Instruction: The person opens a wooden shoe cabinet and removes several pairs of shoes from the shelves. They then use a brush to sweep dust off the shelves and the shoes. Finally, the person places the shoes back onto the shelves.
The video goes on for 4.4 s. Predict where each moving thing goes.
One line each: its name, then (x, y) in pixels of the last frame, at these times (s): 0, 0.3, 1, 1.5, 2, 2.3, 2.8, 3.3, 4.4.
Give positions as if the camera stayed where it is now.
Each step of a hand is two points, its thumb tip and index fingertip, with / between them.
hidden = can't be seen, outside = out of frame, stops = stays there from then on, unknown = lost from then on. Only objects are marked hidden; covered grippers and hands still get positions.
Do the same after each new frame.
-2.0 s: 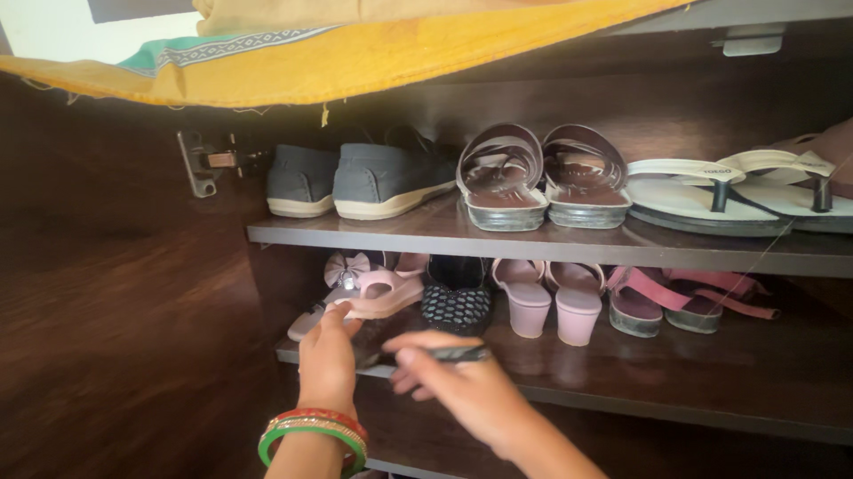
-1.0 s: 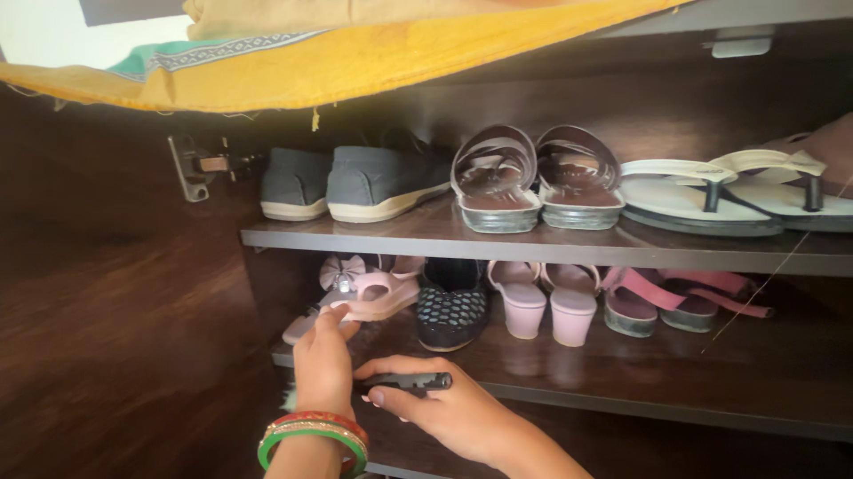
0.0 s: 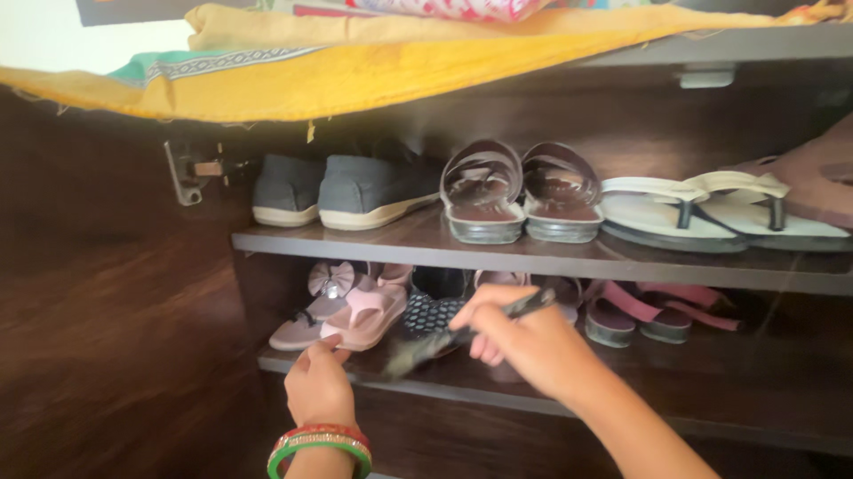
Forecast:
black-handled dusting brush: (464, 333) (509, 334) (584, 327) (558, 329) (535, 320) (509, 335) (528, 321) (505, 361) (571, 346)
light pink flip-flop: (365, 317) (383, 324) stops
black woven shoe: (435, 306) (435, 306) (435, 306) (450, 294) (456, 286) (457, 288) (451, 289) (448, 292) (459, 324)
left hand: (321, 346)/(337, 340) (354, 357)/(348, 361) (427, 350)/(419, 359) (419, 311)/(419, 309) (434, 307)/(433, 288) (428, 310)/(430, 291) (418, 316)/(418, 293) (406, 317)/(412, 305) (420, 364)/(426, 359)
right hand: (477, 317)/(460, 331) (511, 312)/(500, 332) (596, 306)/(576, 318) (567, 315)/(551, 324) (556, 311)/(532, 316) (511, 337)/(501, 326) (551, 310)/(526, 318) (524, 335)/(501, 349) (580, 322)/(566, 342)

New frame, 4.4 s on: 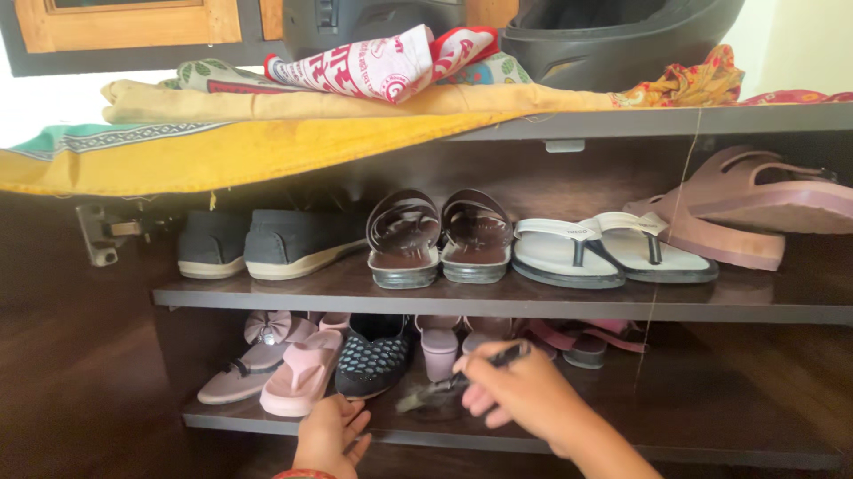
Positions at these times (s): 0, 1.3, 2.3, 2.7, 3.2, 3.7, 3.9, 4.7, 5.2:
black-handled dusting brush: (460, 379) (656, 314) (679, 346) (642, 373) (666, 362) (628, 368) (655, 361) (691, 367) (654, 343)
left hand: (345, 404)/(353, 399) (506, 380)/(500, 357) unknown
right hand: (464, 358)/(458, 376) (673, 278)/(654, 306) (682, 320)/(671, 339) (644, 350)/(636, 366) (674, 335)/(660, 352) (627, 344)/(629, 358) (655, 334)/(654, 351) (706, 341)/(690, 358) (682, 322)/(651, 338)

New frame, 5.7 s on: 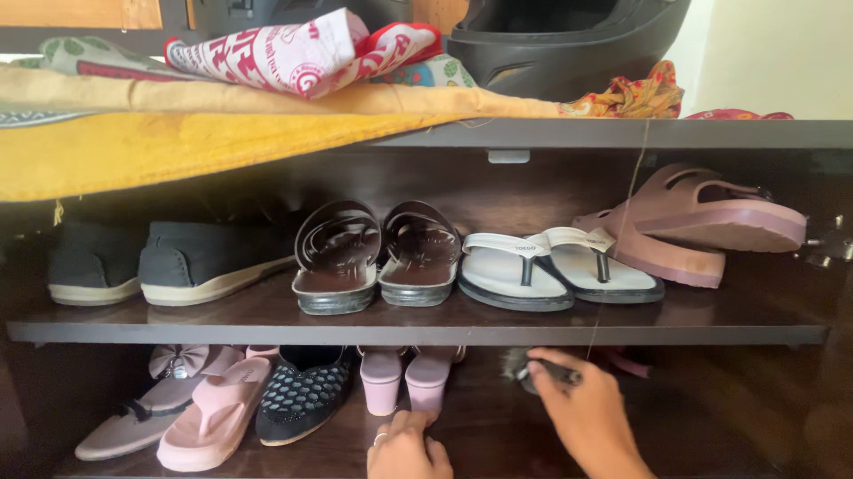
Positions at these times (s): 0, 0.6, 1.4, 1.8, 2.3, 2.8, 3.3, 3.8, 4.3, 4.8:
black-handled dusting brush: (544, 370) (543, 373) (542, 377) (559, 364) (531, 349) (513, 394) (646, 410) (801, 362) (831, 384) (849, 383)
sandal with dark pink straps: (540, 373) (586, 372) (619, 371) (619, 371) (619, 371) (619, 371) (619, 371) (619, 371) (616, 369) (617, 362)
sandal with dark pink straps: (610, 363) (629, 356) (656, 368) stops
left hand: (428, 445)/(431, 414) (433, 437)/(434, 408) (442, 442)/(443, 417) (443, 444)/(444, 419) (443, 444)/(443, 418) (444, 451)/(436, 423) (506, 451)/(497, 405) (674, 422)/(662, 376) (690, 392)/(678, 359) (700, 410)/(673, 385)
right hand: (533, 368)/(536, 362) (542, 336)/(537, 344) (565, 343)/(560, 378) (565, 358)/(562, 355) (535, 342)/(528, 351) (534, 355)/(516, 381) (672, 372)/(654, 397) (803, 352)/(787, 357) (812, 368)/(797, 372) (840, 361)/(843, 388)

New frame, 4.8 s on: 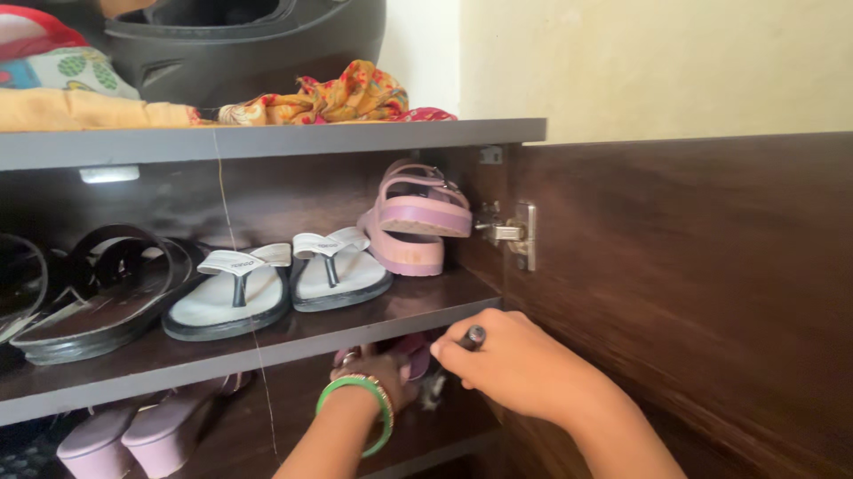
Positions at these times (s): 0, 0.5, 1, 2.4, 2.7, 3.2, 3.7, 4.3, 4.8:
black-handled dusting brush: (450, 362) (488, 338) (483, 348) hidden outside outside outside (225, 472) (283, 473)
sandal with dark pink straps: (357, 362) (347, 362) (345, 356) outside outside hidden hidden hidden hidden
sandal with dark pink straps: (411, 362) (411, 362) (414, 360) outside outside hidden hidden hidden hidden
left hand: (413, 397)/(400, 375) (385, 362)/(375, 365) (413, 343)/(396, 335) outside outside outside outside outside outside
right hand: (436, 345)/(455, 366) (479, 316)/(492, 340) (470, 323)/(495, 355) unknown

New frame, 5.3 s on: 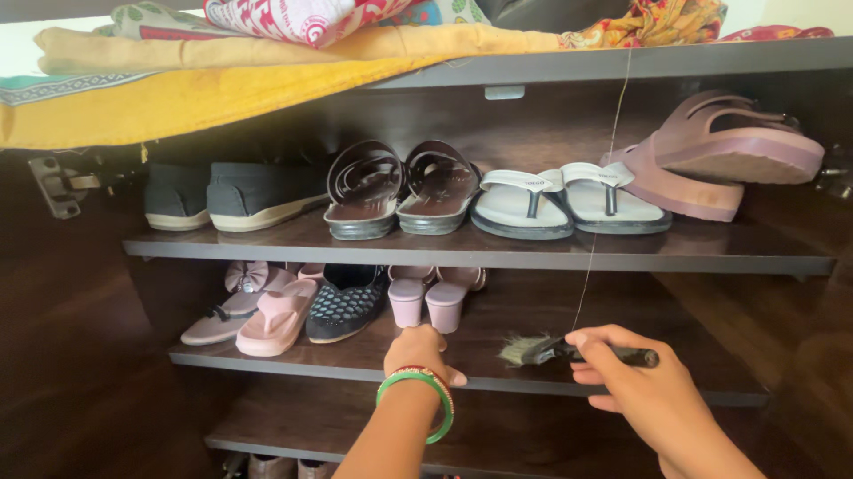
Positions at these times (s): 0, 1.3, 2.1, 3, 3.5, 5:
black-handled dusting brush: (573, 353) (563, 330) (560, 322) (549, 296) (600, 314) (600, 312)
left hand: (458, 382)/(439, 347) (477, 359)/(465, 333) (480, 349)/(465, 322) (509, 374)/(492, 338) (514, 362)/(503, 327) (526, 343)/(506, 330)
right hand: (585, 333)/(570, 343) (570, 323)/(561, 326) (559, 314)/(553, 323) (536, 308)/(538, 309) (603, 327)/(596, 330) (607, 313)/(606, 310)

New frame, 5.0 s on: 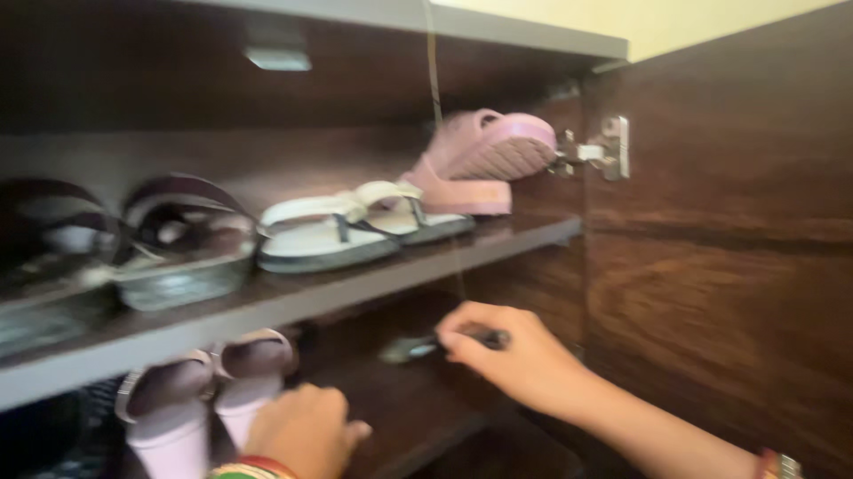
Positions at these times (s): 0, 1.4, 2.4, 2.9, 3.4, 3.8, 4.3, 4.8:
black-handled dusting brush: (443, 345) (379, 354) (408, 319) (394, 303) (366, 340) (398, 314) (358, 341) (337, 351)
lilac block-heel sandal: (251, 386) (251, 386) (251, 386) (257, 360) (243, 367) (242, 371) (236, 383) (224, 386)
left hand: (362, 429)/(329, 424) (320, 352)/(294, 356) (399, 384)/(370, 363) (286, 381)/(280, 372) (266, 388)/(261, 385) (275, 383)/(267, 374) (264, 425)/(267, 397) (247, 379)/(250, 357)
right hand: (452, 342)/(446, 340) (386, 350)/(379, 345) (415, 318)/(411, 316) (409, 291)/(401, 286) (376, 337)/(370, 337) (411, 300)/(402, 301) (368, 327)/(360, 331) (358, 323)/(350, 335)

